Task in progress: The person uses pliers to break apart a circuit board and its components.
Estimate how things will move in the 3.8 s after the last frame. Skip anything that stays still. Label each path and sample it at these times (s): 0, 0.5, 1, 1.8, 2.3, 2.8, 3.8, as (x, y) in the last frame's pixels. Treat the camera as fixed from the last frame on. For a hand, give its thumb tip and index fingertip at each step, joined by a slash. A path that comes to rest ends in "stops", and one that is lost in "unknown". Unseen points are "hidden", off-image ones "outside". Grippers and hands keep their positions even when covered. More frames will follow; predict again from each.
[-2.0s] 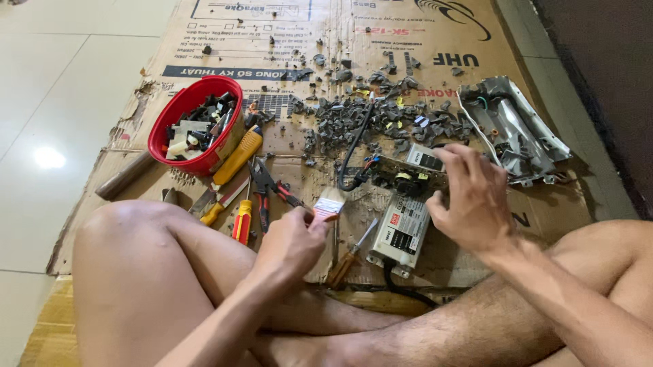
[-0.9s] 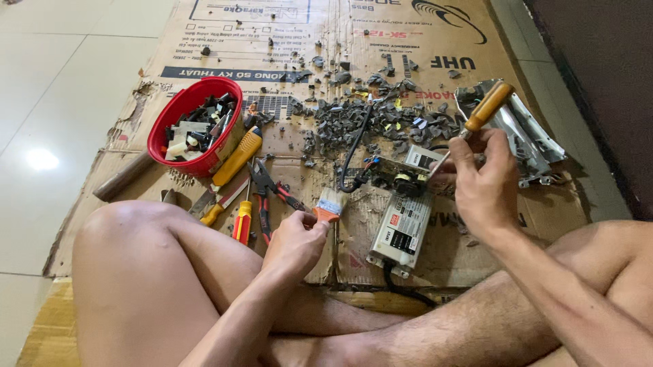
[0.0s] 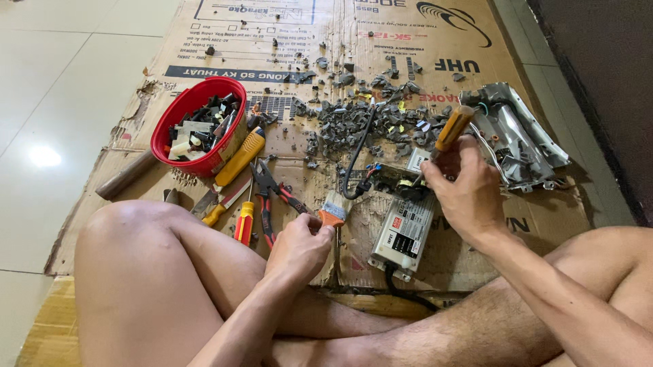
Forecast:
orange-handled paintbrush: (331, 218) (333, 222) (341, 233) stops
wooden-handled hammer: (131, 172) (131, 172) (131, 172) (153, 170) (163, 169) (130, 53) (519, 128)
left hand: (328, 229)/(323, 229) (332, 236)/(325, 235) (282, 192)/(273, 190) (150, 130)/(151, 129) (170, 171)/(145, 176) (140, 97)/(141, 117) (470, 158)/(441, 191)
right hand: (429, 162)/(445, 151) (422, 166)/(437, 160) (422, 169)/(435, 162) (422, 166)/(431, 172) stops

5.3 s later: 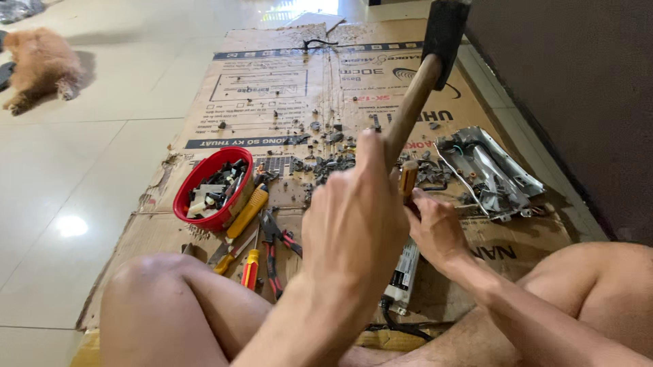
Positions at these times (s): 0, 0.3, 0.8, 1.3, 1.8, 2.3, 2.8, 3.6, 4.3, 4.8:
amber-handled screwdriver: (406, 186) (411, 181) (413, 190) (405, 201) (488, 188) (438, 235) stops
wooden-handled hammer: (404, 117) (410, 111) (401, 181) (376, 167) (293, 225) (314, 216) (324, 234) (324, 234) (324, 234) (321, 249)
small black component: hidden hidden hidden hidden (413, 233) (413, 233) (399, 250) (390, 259) (256, 195) hidden
left hand: (377, 188)/(372, 163) (380, 181)/(378, 166) (375, 229)/(377, 214) (369, 231)/(369, 206) (311, 232)/(296, 232) (331, 242)/(320, 223) (394, 243)/(391, 245) (387, 246)/(386, 256) (254, 190)/(257, 191) (344, 257)/(323, 242)
right hand: (402, 209)/(406, 212) (405, 208)/(408, 214) (403, 210)/(403, 208) (397, 211)/(407, 208) (464, 204)/(470, 212) (418, 223)/(433, 230) (408, 251)/(399, 251) (398, 261)/(392, 257) (424, 250)/(431, 250) (411, 249)/(412, 246)

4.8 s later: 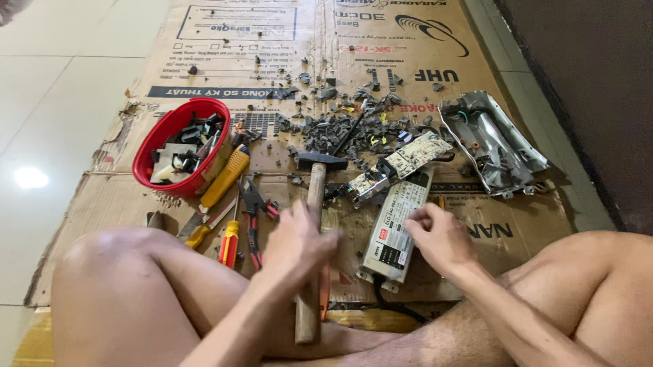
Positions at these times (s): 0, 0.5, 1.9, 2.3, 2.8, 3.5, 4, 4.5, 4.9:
orange-handled paintbrush: (325, 273) (325, 273) (286, 209) stops
circuit board with black cable: (400, 166) (400, 163) (409, 223) (413, 203) (456, 205) (453, 203) (459, 208) (439, 198) (388, 232)
amber-handled screwdriver: (443, 215) (443, 215) (443, 215) (443, 215) hidden hidden hidden (485, 261) (341, 243)
wooden-handled hammer: (311, 234) (269, 189) (262, 189) stops
silver power supply unit: (396, 223) (396, 223) (396, 223) (427, 213) (447, 191) (440, 183) (448, 179) (441, 189) (434, 199)
left hand: (333, 234)/(308, 215) (280, 210)/(268, 190) (301, 251)/(298, 235) (404, 268)/(383, 227) (471, 273)/(480, 255) (483, 269)/(495, 248) (540, 260)/(547, 233) (488, 271)/(492, 248) (348, 245)/(351, 248)
right hand: (406, 225)/(406, 221) (384, 188)/(382, 181) (394, 240)/(406, 209) (391, 220)/(414, 193) (432, 220)/(446, 187) (436, 219)/(445, 189) (434, 226)/(445, 195) (415, 218)/(427, 182) (375, 250)/(383, 219)

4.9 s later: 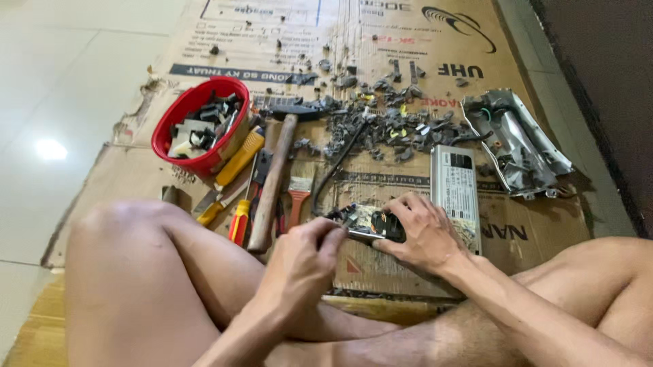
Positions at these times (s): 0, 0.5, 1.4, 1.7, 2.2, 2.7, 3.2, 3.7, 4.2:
circuit board with black cable: (388, 224) (377, 223) (375, 224) (373, 229) stops
amber-handled screwdriver: (340, 228) (324, 231) (330, 237) (332, 239) (329, 238) (326, 239) (327, 242) (324, 236) (316, 233)
left hand: (346, 231)/(349, 235) (319, 245)/(313, 252) (326, 242)/(321, 249) (314, 240)/(315, 253) (311, 247)/(322, 249) (323, 245)/(329, 245) (326, 248)/(332, 246) (320, 246)/(326, 243) (313, 242)/(324, 240)
right hand: (373, 241)/(383, 210) (351, 239)/(370, 202) (349, 241)/(372, 206) (349, 236)/(372, 210) (344, 244)/(372, 209) (343, 241)/(372, 208) (345, 241)/(371, 210) (344, 237)/(368, 210) (340, 236)/(363, 209)

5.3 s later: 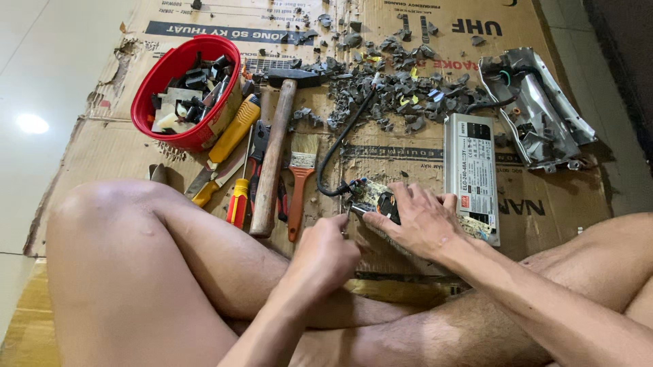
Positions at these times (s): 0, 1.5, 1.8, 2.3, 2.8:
amber-handled screwdriver: (345, 221) (352, 223) (356, 224) (363, 224) hidden
left hand: (355, 248)/(353, 226) (338, 233)/(350, 237) (340, 234)/(347, 236) (345, 239)/(344, 239) (367, 234)/(357, 234)
right hand: (364, 213)/(390, 188) (363, 229)/(389, 189) (365, 231)/(390, 189) (369, 229)/(390, 190) (373, 221)/(390, 195)

